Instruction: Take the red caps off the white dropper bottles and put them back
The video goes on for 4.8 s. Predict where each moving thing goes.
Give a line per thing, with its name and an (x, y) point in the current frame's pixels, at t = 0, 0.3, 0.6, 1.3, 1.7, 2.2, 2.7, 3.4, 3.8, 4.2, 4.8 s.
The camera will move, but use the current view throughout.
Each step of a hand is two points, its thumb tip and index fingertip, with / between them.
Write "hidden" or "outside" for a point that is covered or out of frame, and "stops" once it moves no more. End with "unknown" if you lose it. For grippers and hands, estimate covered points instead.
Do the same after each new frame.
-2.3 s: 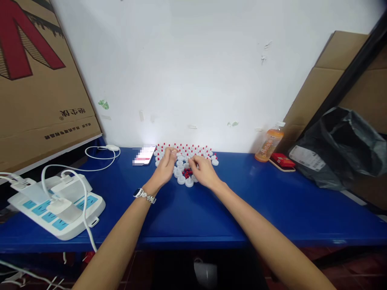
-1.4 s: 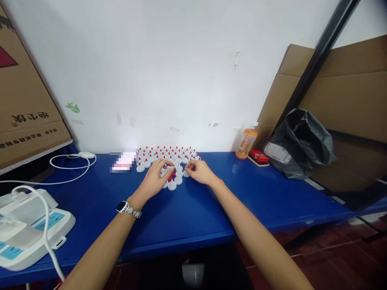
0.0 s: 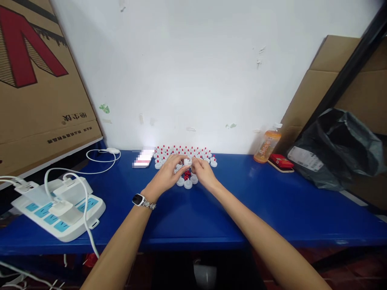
white dropper bottle top: (187, 162) (186, 162) (187, 162) (189, 160) (179, 158) (193, 163) (198, 162) hidden hidden hidden hidden
white dropper bottle top: hidden hidden hidden hidden hidden hidden hidden (188, 158) (186, 164) (176, 158) (201, 157)
left hand: (189, 167)/(190, 160) (188, 164)/(189, 158) (186, 158)/(188, 160) (187, 160)/(189, 158) (180, 161)/(179, 153) (194, 171)/(191, 161) (189, 164)/(189, 165) (187, 165)/(185, 154) (191, 168)/(192, 161) (181, 161)/(180, 154) (192, 168)/(191, 157)
right hand: (192, 156)/(195, 169) (192, 155)/(195, 168) (192, 157)/(192, 167) (191, 157)/(200, 169) (192, 159)/(196, 166) (199, 158)/(198, 161) (201, 160)/(199, 161) (192, 152)/(194, 156) (191, 158)/(193, 166) (196, 156)/(197, 164) (203, 155)/(203, 158)

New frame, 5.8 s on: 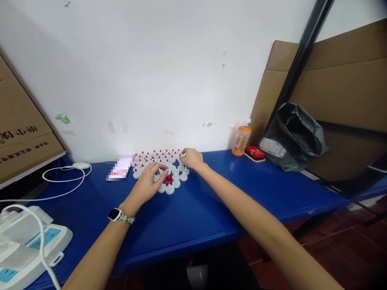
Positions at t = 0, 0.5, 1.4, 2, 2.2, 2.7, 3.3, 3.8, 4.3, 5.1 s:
white dropper bottle top: hidden (164, 164) (155, 166) (177, 160) (176, 163) hidden hidden hidden hidden hidden
white dropper bottle top: hidden hidden hidden hidden hidden (166, 160) (164, 169) (162, 165) (161, 167) (160, 171)
left hand: (168, 172)/(169, 171) (168, 170)/(164, 158) (161, 170)/(159, 160) (164, 168)/(165, 164) (161, 167)/(162, 163) (154, 164)/(156, 163) (168, 173)/(167, 166) (165, 170)/(164, 164) (158, 163)/(155, 175) (165, 173)/(164, 165)
right hand: (183, 158)/(183, 155) (167, 158)/(170, 161) (167, 163)/(171, 170) (178, 158)/(177, 157) (176, 160)/(175, 160) (168, 156)/(170, 156) (167, 160)/(171, 169) (165, 157)/(171, 169) (164, 158)/(168, 171) (163, 166)/(164, 166)

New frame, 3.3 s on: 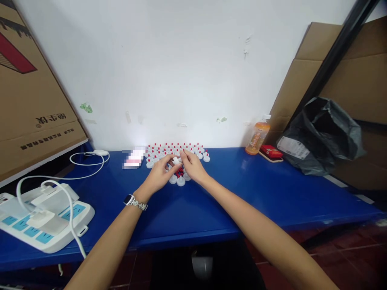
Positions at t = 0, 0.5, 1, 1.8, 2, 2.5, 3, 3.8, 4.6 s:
white dropper bottle top: (177, 160) (174, 156) (174, 158) (173, 162) (176, 152) (176, 157) (176, 157) hidden hidden
left hand: (180, 165)/(179, 158) (177, 162)/(177, 156) (171, 154)/(168, 165) (177, 165)/(176, 157) (172, 160)/(169, 152) (165, 161)/(164, 161) (161, 162)/(164, 162) (174, 161)/(172, 156) (173, 165)/(171, 154)
right hand: (180, 152)/(183, 161) (178, 148)/(183, 161) (178, 150)/(180, 163) (176, 158)/(176, 158) (177, 149)/(177, 150) (179, 154)/(177, 155) (175, 153)/(176, 152) (173, 151)/(175, 157) (177, 155)/(179, 158)

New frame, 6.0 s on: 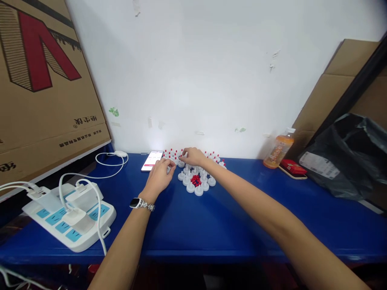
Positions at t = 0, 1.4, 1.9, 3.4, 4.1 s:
white dropper bottle top: hidden (198, 164) (189, 166) (173, 163) hidden
left hand: (175, 167)/(176, 168) (197, 167)/(196, 159) (193, 169)/(190, 162) (169, 165)/(168, 165) (195, 172)/(194, 164)
right hand: (182, 159)/(184, 158) (206, 156)/(208, 170) (201, 164)/(200, 170) (176, 158)/(176, 159) (196, 163)/(201, 173)

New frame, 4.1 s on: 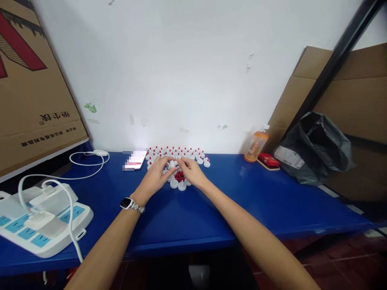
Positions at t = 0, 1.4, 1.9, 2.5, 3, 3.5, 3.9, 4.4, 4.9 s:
white dropper bottle top: (172, 164) (170, 164) (159, 169) hidden hidden hidden hidden hidden hidden
white dropper bottle top: hidden hidden hidden (156, 162) (170, 166) (164, 168) (164, 169) (164, 168) (157, 163)
small red cap: hidden hidden hidden hidden hidden hidden (180, 170) (168, 163) (158, 157)
left hand: (176, 168)/(176, 161) (169, 168)/(166, 160) (143, 172)/(148, 167) (159, 166)/(159, 159) (170, 168)/(172, 161) (169, 172)/(169, 164) (168, 173)/(168, 166) (168, 172)/(166, 160) (150, 172)/(148, 172)
right hand: (177, 160)/(182, 169) (173, 160)/(174, 162) (158, 165)/(158, 164) (156, 156)/(159, 160) (177, 159)/(181, 167) (180, 162)/(188, 171) (179, 171)/(182, 172) (169, 164)/(169, 165) (160, 159)/(158, 161)

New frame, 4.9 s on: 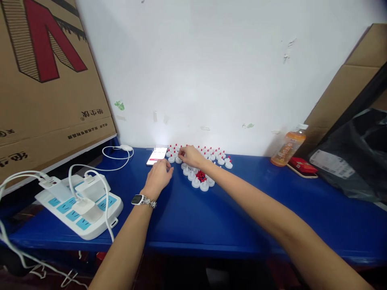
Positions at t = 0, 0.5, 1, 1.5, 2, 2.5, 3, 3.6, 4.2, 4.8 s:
white dropper bottle top: hidden hidden (185, 163) (197, 164) (191, 164) (199, 166) (181, 160) (173, 155) hidden hidden
white dropper bottle top: hidden hidden hidden hidden hidden hidden hidden hidden (184, 163) (198, 164)
small red cap: (180, 154) (172, 152) hidden hidden hidden hidden hidden hidden hidden hidden
small red cap: hidden hidden hidden hidden (203, 168) (202, 162) (184, 154) (175, 149) hidden hidden
left hand: (173, 169)/(170, 169) (175, 174)/(171, 177) (189, 166)/(187, 159) (200, 169)/(200, 164) (194, 167)/(193, 161) (199, 170)/(194, 160) (170, 167)/(171, 166) (173, 170)/(174, 170) (189, 166)/(186, 158) (200, 169)/(199, 162)
right hand: (181, 156)/(179, 158) (170, 155)/(171, 154) (188, 157)/(189, 161) (202, 156)/(205, 168) (205, 166)/(206, 168) (202, 162)/(203, 164) (186, 157)/(184, 159) (173, 152)/(174, 151) (188, 155)/(190, 160) (203, 156)/(208, 168)

